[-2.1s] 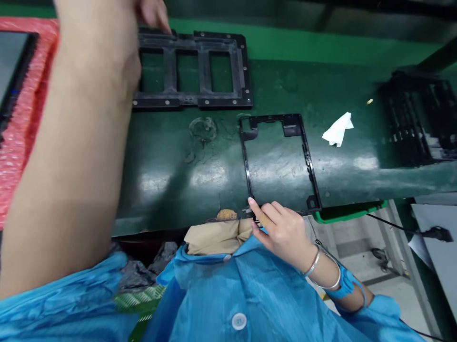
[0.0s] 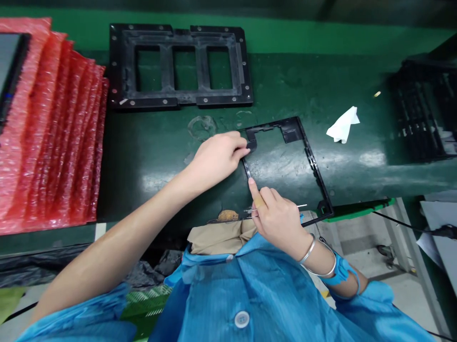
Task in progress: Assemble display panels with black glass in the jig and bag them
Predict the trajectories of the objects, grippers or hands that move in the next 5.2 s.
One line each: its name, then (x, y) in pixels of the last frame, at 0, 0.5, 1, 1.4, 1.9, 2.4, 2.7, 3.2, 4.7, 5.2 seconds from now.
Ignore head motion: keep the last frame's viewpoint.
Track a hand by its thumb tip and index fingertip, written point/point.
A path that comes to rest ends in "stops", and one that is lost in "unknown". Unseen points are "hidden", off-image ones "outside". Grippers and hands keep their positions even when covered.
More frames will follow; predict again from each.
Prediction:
thin black plastic display frame: (286, 173) (283, 174) (303, 170) (300, 170) (298, 166) (298, 164) (298, 165) (301, 175) stops
black tweezers with metal tips: (277, 208) (283, 212) (327, 215) (317, 184) (273, 156) (269, 160) (274, 161) (276, 164) (285, 156) (274, 160)
left hand: (256, 153)/(245, 161) (193, 47)/(166, 72) (219, 140)/(218, 146) (214, 146)/(221, 148) (274, 218)/(272, 185) (276, 220)/(271, 181) (276, 218)/(269, 183) (277, 219)/(272, 185) stops
right hand: (257, 206)/(247, 181) (267, 210)/(251, 187) (306, 208)/(288, 191) (298, 180)/(288, 169) (257, 159)/(258, 159) (253, 159)/(257, 166) (252, 159)/(259, 168) (258, 154)/(262, 163) (265, 153)/(268, 161) (258, 157)/(261, 167)

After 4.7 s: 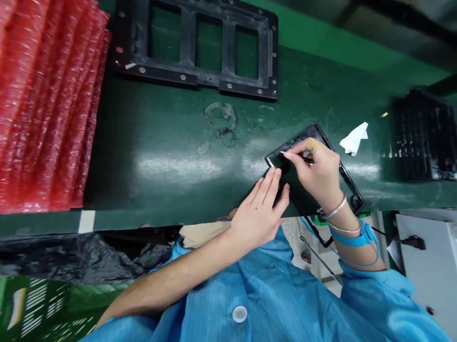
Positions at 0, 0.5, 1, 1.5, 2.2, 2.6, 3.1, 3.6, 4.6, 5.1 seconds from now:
thin black plastic display frame: (316, 181) (315, 181) (315, 180) (315, 182) (315, 167) (313, 162) (313, 163) (314, 163) (313, 164) (319, 164)
black tweezers with metal tips: (307, 160) (294, 162) (292, 161) (294, 164) (305, 162) (293, 164) (291, 163) (290, 162) (316, 145) (299, 173)
left hand: (284, 217)/(287, 186) (283, 217)/(288, 187) (284, 217)/(288, 187) (283, 217)/(285, 188) (292, 221)/(290, 183) (292, 216)/(290, 183) (292, 215)/(292, 182) (292, 216)/(290, 183) (291, 215)/(292, 182) (285, 181)/(281, 175)
right hand: (286, 153)/(287, 162) (277, 156)/(278, 166) (275, 158)/(276, 165) (275, 158)/(276, 168) (286, 159)/(281, 158) (275, 162)/(274, 167) (274, 162)/(276, 168) (273, 161)/(276, 171) (296, 145)/(298, 150) (287, 173)/(288, 176)

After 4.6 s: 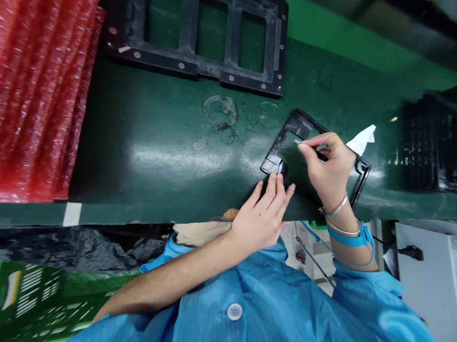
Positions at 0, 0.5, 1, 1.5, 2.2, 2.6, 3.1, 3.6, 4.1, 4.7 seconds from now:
thin black plastic display frame: (316, 167) (322, 168) (322, 168) (313, 167) (307, 170) stops
black tweezers with metal tips: (320, 147) (300, 177) (294, 170) (299, 163) (281, 192) (279, 196) (282, 193) (281, 198) (282, 198) (288, 189)
left hand: (289, 219)/(292, 185) (284, 185)/(280, 178) (238, 128)/(232, 138) (264, 152)/(278, 151) (269, 161)/(283, 130) (268, 161)/(286, 131) (270, 161)/(285, 131) (269, 161)/(284, 131) (268, 161)/(281, 130) (270, 165)/(279, 134)
right hand: (299, 146)/(300, 152) (287, 176)/(288, 179) (277, 169)/(278, 170) (276, 159)/(276, 165) (266, 190)/(260, 189) (264, 189)/(257, 188) (268, 185)/(261, 189) (264, 189)/(257, 188) (267, 186)/(260, 191) (281, 182)/(275, 182)

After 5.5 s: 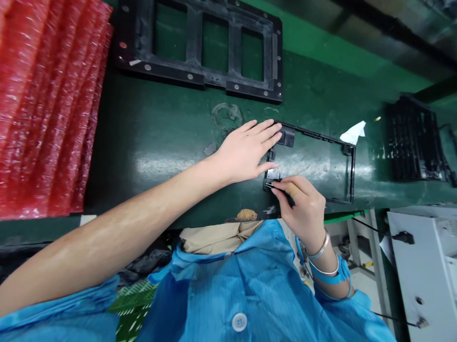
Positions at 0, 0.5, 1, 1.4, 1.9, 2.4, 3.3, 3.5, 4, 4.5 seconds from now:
left hand: (276, 165)/(281, 136) (275, 165)/(280, 136) (274, 165)/(282, 136) (274, 164)/(281, 136) (274, 165)/(282, 136) (273, 165)/(282, 136) (273, 167)/(279, 135) (273, 166)/(279, 136) (280, 175)/(276, 175) (277, 175)/(269, 179)
right hand: (277, 187)/(271, 189) (281, 184)/(272, 187) (277, 188)/(269, 189) (287, 180)/(279, 184) (280, 186)/(272, 187) (276, 186)/(269, 188) (278, 183)/(271, 187) (288, 180)/(282, 184) (285, 179)/(279, 183) (287, 195)/(280, 183)

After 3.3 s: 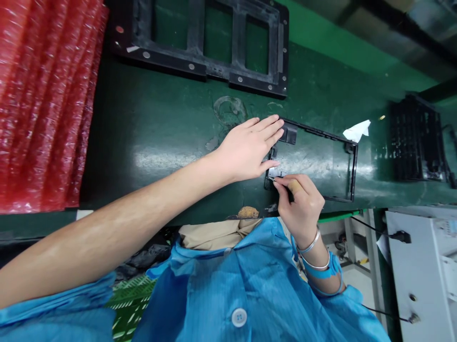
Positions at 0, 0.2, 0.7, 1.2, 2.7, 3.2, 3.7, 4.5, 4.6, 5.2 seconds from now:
thin black plastic display frame: (313, 161) (314, 161) (313, 157) (313, 158) (315, 166) (324, 169) (322, 169) (320, 178) stops
black tweezers with metal tips: (294, 189) (303, 188) (302, 186) (304, 194) (302, 209) (312, 217) (304, 190) (305, 198) (306, 198) (309, 202)
left hand: (275, 164)/(282, 131) (276, 163)/(282, 132) (282, 173)/(278, 172) (279, 172)/(271, 176) unknown
right hand: (280, 181)/(273, 184) (290, 177)/(284, 181) (287, 177)/(281, 180) (289, 192)/(282, 181) (289, 207)/(270, 190) (295, 213)/(281, 197) (288, 177)/(273, 157) (290, 191)/(272, 170) (290, 193)/(272, 171) (296, 200)/(273, 181)

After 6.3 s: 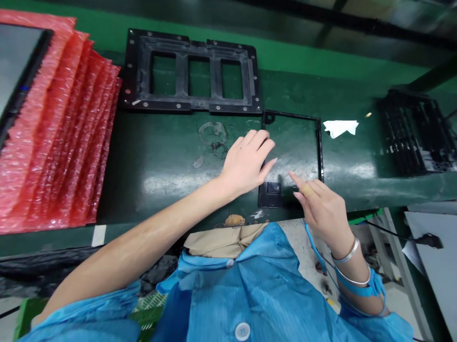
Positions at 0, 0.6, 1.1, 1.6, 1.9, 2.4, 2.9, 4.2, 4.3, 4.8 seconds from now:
black tweezers with metal tips: (316, 198) (289, 203) (289, 204) (287, 207) (288, 206) (287, 204) (288, 205) (289, 205) (294, 202) (308, 191)
left hand: (275, 162)/(273, 151) (284, 170)/(283, 139) (283, 168)/(282, 139) (283, 169)/(282, 137) (284, 168)/(282, 137) (284, 168)/(283, 137) (287, 173)/(285, 137) (289, 177)/(285, 138) stops
right hand: (296, 194)/(288, 174) (271, 204)/(264, 200) (270, 204)/(266, 207) (271, 204)/(266, 209) (273, 202)/(268, 207) (271, 204)/(264, 208) (273, 204)/(265, 209) (277, 201)/(270, 205) (282, 196)/(275, 201) (299, 187)/(296, 189)

